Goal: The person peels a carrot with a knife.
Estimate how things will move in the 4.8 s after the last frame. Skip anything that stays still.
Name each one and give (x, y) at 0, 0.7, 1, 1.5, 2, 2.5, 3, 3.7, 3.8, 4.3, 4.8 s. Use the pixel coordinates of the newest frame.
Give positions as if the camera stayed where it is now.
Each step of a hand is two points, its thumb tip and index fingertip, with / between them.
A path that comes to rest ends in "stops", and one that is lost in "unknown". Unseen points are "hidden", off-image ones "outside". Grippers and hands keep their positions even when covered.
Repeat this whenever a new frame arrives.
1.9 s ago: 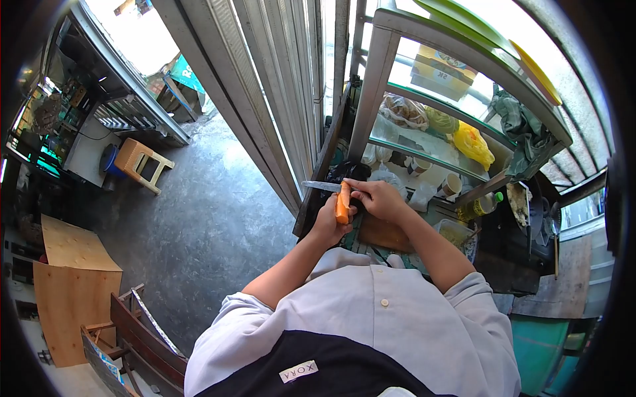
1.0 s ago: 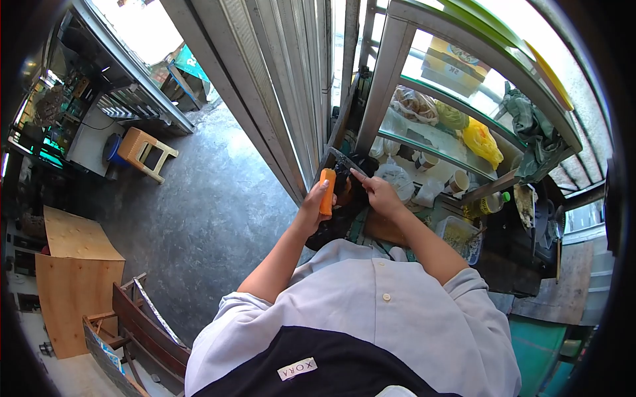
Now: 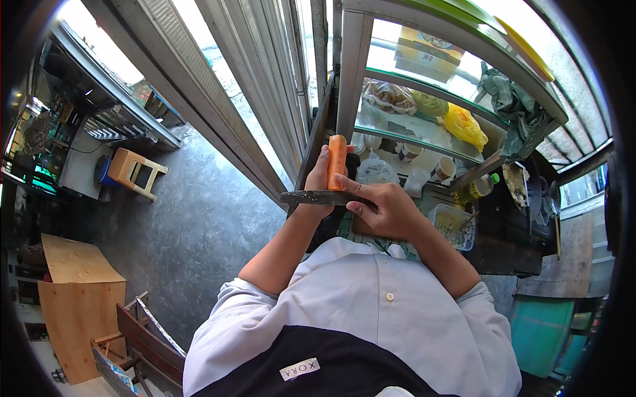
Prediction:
orange carrot: (337, 163) (338, 163) (342, 160) (342, 161) (342, 162) (347, 171) (338, 179) (316, 178) (311, 177) (310, 172) (323, 165)
dark-handled kitchen knife: (328, 198) (325, 191) (327, 179) (328, 193) (329, 177) (334, 173) (327, 167) (325, 137) (325, 140) (326, 146) (312, 196)
left hand: (322, 144)/(349, 147) (323, 145)/(346, 145) (325, 146)/(351, 149) (325, 145)/(346, 148) (324, 146)/(349, 149) (333, 152)/(356, 157) (325, 163)/(345, 170) (304, 165)/(321, 166) (302, 164)/(312, 163) (310, 160)/(319, 157) (310, 151)/(327, 161)
right hand: (350, 207)/(338, 176) (347, 206)/(336, 173) (352, 197)/(339, 164) (353, 201)/(340, 164) (355, 194)/(342, 159) (363, 188)/(351, 150) (352, 178)/(343, 147) (347, 157)/(339, 137) (347, 159)/(337, 138) (349, 170)/(339, 140) (335, 203)/(321, 169)

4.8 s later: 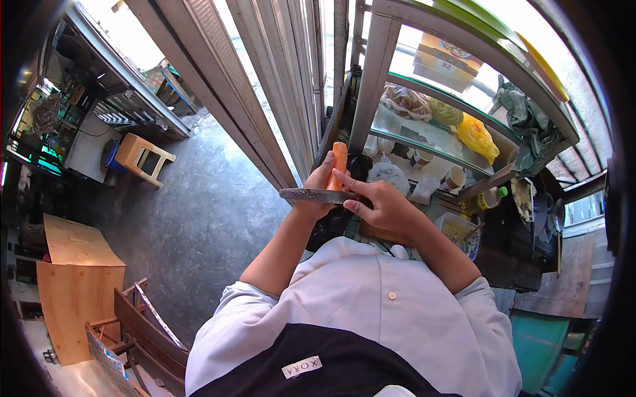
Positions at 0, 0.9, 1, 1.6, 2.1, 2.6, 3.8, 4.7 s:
orange carrot: (338, 166) (351, 175) (351, 173) (371, 170) (384, 177) (377, 174) (387, 178) (383, 172)
dark-handled kitchen knife: (326, 197) (338, 194) (338, 203) (354, 190) (367, 195) (361, 198) (364, 200) (378, 193)
left hand: (327, 151)/(342, 162) (340, 161)/(356, 172) (340, 159)/(354, 168) (360, 159)/(375, 170) (375, 162)/(391, 170) (366, 162)/(383, 167) (380, 167)/(401, 175) (369, 159)/(393, 165)
right hand: (348, 205)/(337, 169) (360, 206)/(350, 170) (363, 212)/(350, 178) (378, 204)/(371, 171) (391, 210)/(381, 184) (387, 209)/(378, 177) (397, 215)/(382, 190) (408, 207)/(398, 175)

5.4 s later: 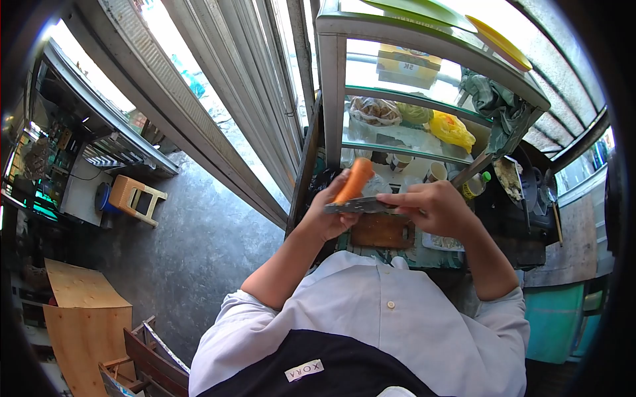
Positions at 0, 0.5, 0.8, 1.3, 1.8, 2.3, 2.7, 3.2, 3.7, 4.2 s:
orange carrot: (354, 182) (344, 173) (345, 173) (347, 174) (348, 174) (350, 182) (348, 189) (333, 201) (327, 204) (295, 188)
dark-handled kitchen knife: (365, 205) (334, 205) (332, 202) (334, 206) (335, 205) (336, 197) (334, 184) (325, 179) (315, 171) (312, 159)
left hand: (343, 170)/(368, 177) (328, 162)/(348, 167) (331, 163)/(352, 172) (331, 162)/(351, 170) (332, 166)/(353, 173) (335, 170)/(357, 173) (334, 175)/(353, 186) (321, 185)/(339, 201) (316, 188)/(333, 186) (305, 191)/(287, 172)
right hand: (403, 208)/(382, 199) (367, 218)/(352, 194) (367, 213)/(353, 188) (369, 214)/(350, 185) (369, 212)/(350, 185) (371, 208)/(354, 177) (369, 194)/(354, 164) (357, 189)/(342, 165) (345, 184)/(332, 170) (352, 186)/(329, 168)

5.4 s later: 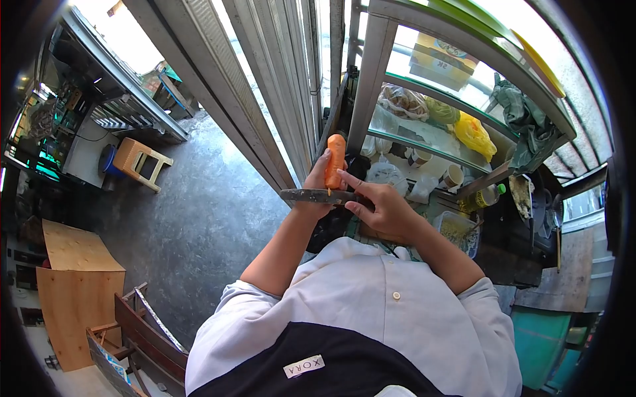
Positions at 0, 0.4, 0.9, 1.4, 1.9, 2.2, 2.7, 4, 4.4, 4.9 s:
orange carrot: (335, 162) (342, 156) (345, 150) (354, 153) (355, 162) (357, 164) (358, 164) (349, 164) stops
dark-handled kitchen knife: (326, 197) (327, 187) (333, 181) (342, 181) (346, 175) (345, 184) (351, 184) (343, 182) (341, 175) (337, 172)
left hand: (324, 149)/(338, 158) (330, 145)/(348, 154) (331, 146)/(354, 154) (336, 149)/(357, 165) (340, 157)/(359, 176) (342, 153)/(367, 171) (342, 156)/(365, 170) (335, 159)/(357, 171) stops
right hand: (351, 206)/(342, 170) (358, 200)/(349, 161) (361, 196)/(349, 164) (372, 195)/(361, 152) (374, 192)/(362, 159) (373, 199)/(363, 162) (379, 198)/(372, 154) (369, 194)/(359, 157) (368, 189)/(355, 165) (366, 187)/(351, 165)

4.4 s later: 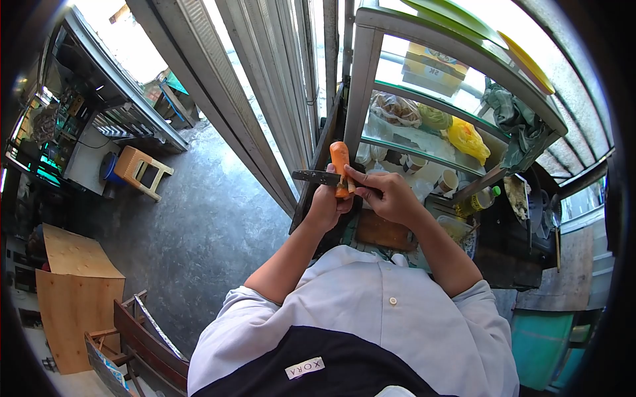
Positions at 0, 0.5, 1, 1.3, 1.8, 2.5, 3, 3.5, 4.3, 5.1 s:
orange carrot: (341, 170) (338, 171) (341, 184) (339, 182) (335, 182) (320, 181) (312, 178) (324, 168) (331, 165) (340, 176)
dark-handled kitchen knife: (334, 180) (330, 177) (329, 157) (337, 146) (324, 165) (335, 156) (335, 168) (319, 194) (320, 185) (328, 185)
left hand: (327, 165)/(348, 177) (326, 164)/(345, 175) (331, 171)/(350, 180) (329, 174)/(348, 186) (325, 175)/(343, 182) (323, 177)/(327, 182) (307, 169)/(322, 174) (313, 165)/(334, 167) (319, 165)/(341, 166) (326, 165)/(349, 176)
right hand: (360, 192)/(347, 169) (358, 190)/(343, 169) (358, 178)/(346, 156) (365, 169)/(354, 147) (354, 182)/(337, 163) (358, 178)/(345, 159) (360, 186)/(345, 161) (343, 199)/(329, 168) (347, 200)/(333, 174) (352, 192)/(350, 145)

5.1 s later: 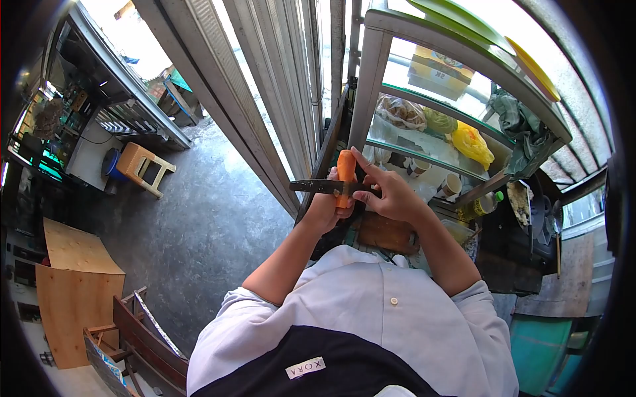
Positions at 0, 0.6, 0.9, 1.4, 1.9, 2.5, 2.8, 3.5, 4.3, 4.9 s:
orange carrot: (345, 179) (347, 183) (346, 195) (349, 194) (351, 195) (328, 184) (310, 181) (336, 169) (340, 176) (344, 180)
dark-handled kitchen knife: (333, 188) (337, 171) (341, 166) (343, 182) (345, 176) (355, 140) (336, 151) (326, 197) (329, 184) (333, 184)
left hand: (331, 167)/(354, 179) (335, 174)/(355, 186) (336, 175)/(356, 191) (341, 180)/(353, 192) (344, 182)/(355, 195) (313, 176)/(338, 183) (298, 168)/(321, 178) (323, 163)/(341, 173) (323, 171)/(345, 178) (328, 174)/(351, 186)
right hand: (357, 196)/(356, 148) (361, 188)/(356, 153) (365, 183)/(359, 156) (371, 193)/(363, 160) (370, 190)/(361, 165) (370, 167)/(367, 148) (356, 184)/(347, 163) (350, 208)/(346, 167) (354, 200)/(356, 152) (359, 196)/(359, 149)

